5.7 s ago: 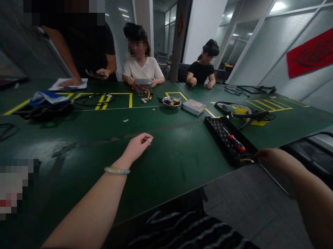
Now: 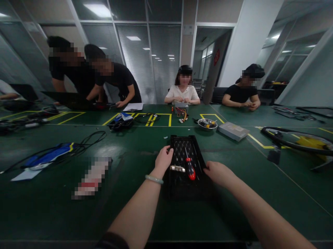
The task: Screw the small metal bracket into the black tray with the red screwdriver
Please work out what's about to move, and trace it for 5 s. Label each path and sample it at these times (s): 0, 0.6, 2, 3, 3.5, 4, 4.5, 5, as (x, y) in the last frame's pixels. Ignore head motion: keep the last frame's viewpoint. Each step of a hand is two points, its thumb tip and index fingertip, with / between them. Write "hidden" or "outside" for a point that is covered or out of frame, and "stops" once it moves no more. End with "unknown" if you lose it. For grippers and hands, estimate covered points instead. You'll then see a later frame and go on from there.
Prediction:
red and black screwdriver: (190, 167) (193, 165) (192, 155) stops
small metal bracket: (178, 169) (178, 169) (183, 162) (183, 159) (183, 158) (185, 168) (188, 177) (189, 189)
left hand: (172, 149)/(170, 147) (172, 149)/(169, 147) (182, 165)/(182, 163) (181, 161)/(182, 159) (182, 161)/(182, 159) (185, 171)/(185, 167) (187, 174)/(186, 176) (185, 187)/(184, 188)
right hand: (206, 168)/(207, 170) (193, 169)/(189, 162) (197, 159)/(196, 157) (197, 159)/(196, 157) (197, 160)/(196, 156) (191, 171)/(188, 164) (192, 179)/(190, 175) (195, 191)/(193, 186)

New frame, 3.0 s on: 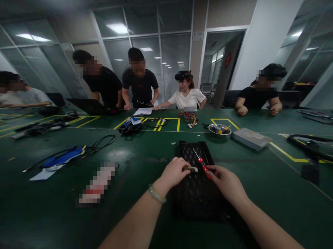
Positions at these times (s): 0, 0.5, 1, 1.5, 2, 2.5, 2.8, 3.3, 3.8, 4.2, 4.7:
small metal bracket: (191, 169) (192, 168) (194, 180) (198, 191) (200, 207) (202, 212) (201, 213) (197, 213) (196, 214) (197, 214) (199, 214)
left hand: (190, 171)/(191, 169) (191, 172)/(191, 168) (194, 185)/(194, 180) (198, 190)/(195, 190) (195, 205)/(194, 207) (198, 206)/(195, 209) (198, 212)/(193, 211) (186, 172)/(183, 173) (180, 170)/(182, 166) (183, 171)/(183, 167) (195, 190)/(197, 187)
right hand: (208, 171)/(207, 168) (208, 171)/(207, 167) (202, 185)/(198, 175) (203, 195)/(201, 191) (207, 212)/(205, 205) (210, 209)/(207, 210) (209, 210)/(206, 212) (208, 209)/(207, 212) (206, 213)/(206, 213) (207, 213)/(206, 214) (210, 175)/(209, 166)

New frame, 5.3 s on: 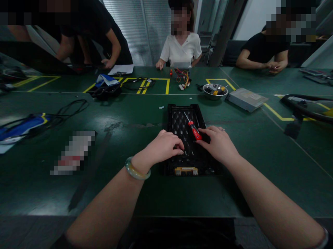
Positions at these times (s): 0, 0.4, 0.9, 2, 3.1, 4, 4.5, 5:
red and black screwdriver: (194, 129) (194, 129) (195, 129) (195, 130) (196, 130) (221, 130) (217, 130) (232, 125)
left hand: (183, 152)/(183, 150) (178, 162)/(178, 163) (178, 166)/(177, 167) (176, 165)/(176, 166) (168, 143)/(171, 141) (171, 142)/(174, 140) (180, 152)/(183, 143) (178, 152)/(179, 152)
right hand: (198, 140)/(199, 130) (199, 140)/(199, 130) (199, 140)/(200, 130) (199, 140)/(199, 130) (200, 139)/(196, 129) (241, 124)/(229, 121) (206, 136)/(211, 127) (226, 126)/(229, 121)

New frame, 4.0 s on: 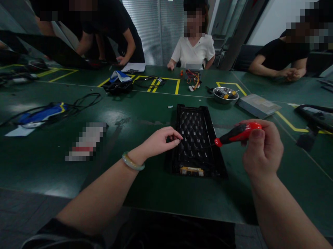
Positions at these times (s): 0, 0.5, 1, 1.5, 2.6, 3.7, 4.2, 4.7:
red and black screwdriver: (234, 134) (230, 134) (246, 130) (231, 144) (224, 144) (189, 132) (200, 134) (201, 135)
left hand: (180, 142)/(182, 140) (188, 152)/(191, 144) (186, 152)/(186, 152) (179, 160)/(181, 167) (180, 161)/(181, 167) (181, 163)/(181, 162) (181, 163)/(180, 165) (182, 162)/(179, 165)
right hand: (256, 129)/(242, 126) (217, 138)/(223, 130) (239, 130)/(243, 126) (219, 149)/(222, 138) (211, 151)/(215, 138) (183, 150)/(182, 123) (194, 147)/(191, 110) (193, 147)/(195, 121)

